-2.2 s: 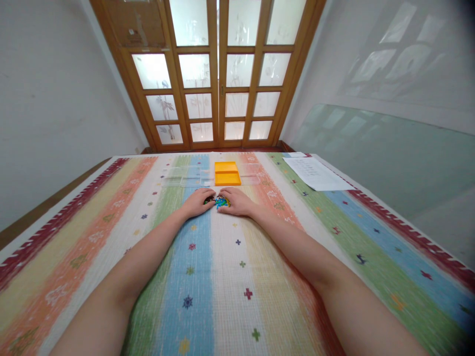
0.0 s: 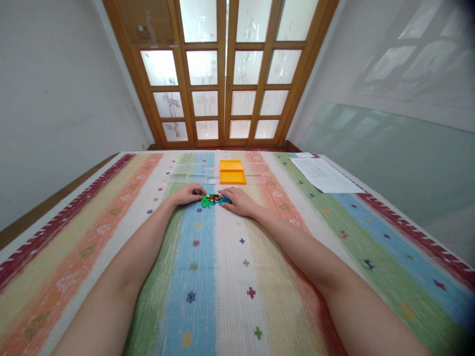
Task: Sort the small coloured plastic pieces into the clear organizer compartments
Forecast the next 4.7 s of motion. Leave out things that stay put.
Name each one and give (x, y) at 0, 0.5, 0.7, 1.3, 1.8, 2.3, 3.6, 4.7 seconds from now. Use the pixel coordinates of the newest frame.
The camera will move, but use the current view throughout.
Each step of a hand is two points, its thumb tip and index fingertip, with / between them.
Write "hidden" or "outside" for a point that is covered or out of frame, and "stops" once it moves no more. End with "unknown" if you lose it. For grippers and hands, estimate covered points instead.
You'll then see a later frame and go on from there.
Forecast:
small green plastic piece: hidden hidden (203, 194) (202, 193) (197, 184) (179, 176) (179, 179) hidden
left hand: (202, 198)/(206, 196) (199, 197)/(204, 195) (201, 197)/(204, 196) (202, 195)/(202, 195) (196, 186)/(198, 185) (178, 178)/(181, 175) (179, 180)/(180, 178) (199, 190)/(200, 191)

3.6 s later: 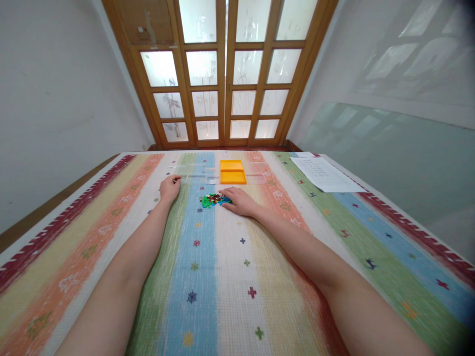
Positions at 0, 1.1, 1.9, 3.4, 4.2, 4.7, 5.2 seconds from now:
small green plastic piece: hidden hidden (204, 193) (177, 176) hidden hidden hidden
small dark plastic piece: hidden hidden hidden hidden (201, 197) (199, 190) (191, 179)
left hand: (179, 180)/(181, 178) (200, 190)/(201, 191) (205, 194)/(205, 194) (176, 177)/(176, 174) (198, 203)/(202, 202) (198, 193)/(199, 190) (191, 180)/(191, 178)
right hand: (223, 205)/(219, 193) (223, 205)/(219, 193) (227, 195)/(224, 189) stops

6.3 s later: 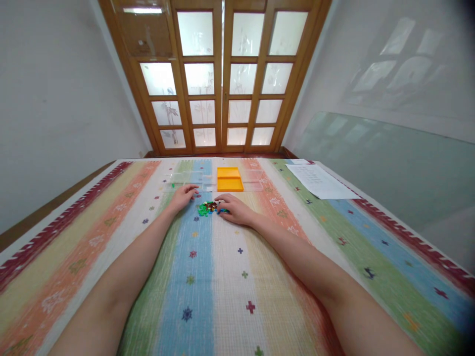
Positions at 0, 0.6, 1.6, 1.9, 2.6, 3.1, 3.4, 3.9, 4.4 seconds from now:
small blue plastic piece: hidden (228, 196) (243, 184) (252, 184) stops
small coloured plastic piece: hidden hidden hidden hidden hidden hidden hidden (217, 206) (234, 189)
left hand: (197, 191)/(199, 188) (207, 205)/(207, 204) (208, 198)/(208, 199) (212, 195)/(211, 196) (216, 199)/(216, 199) (215, 198)/(216, 198) (210, 197)/(212, 197) (206, 197)/(208, 197) (209, 199)/(212, 200)
right hand: (221, 214)/(217, 214) (230, 197)/(228, 197) (244, 187)/(240, 184) (225, 198)/(221, 197) (223, 202)/(215, 201) (225, 199)/(219, 198) (222, 204)/(218, 204) (217, 211)/(215, 211) (235, 191)/(232, 191)

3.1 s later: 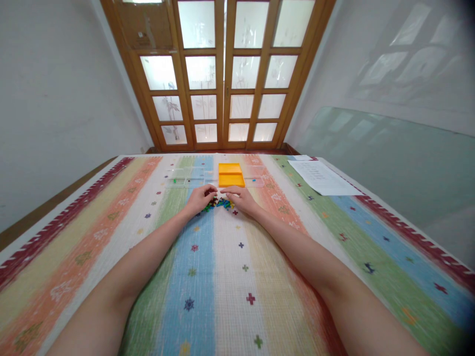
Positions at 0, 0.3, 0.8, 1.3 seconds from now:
small coloured plastic piece: hidden hidden (218, 202) (235, 185)
right hand: (227, 194)/(220, 193) (224, 199)/(219, 200) (219, 206)/(216, 206) (237, 186)/(234, 186)

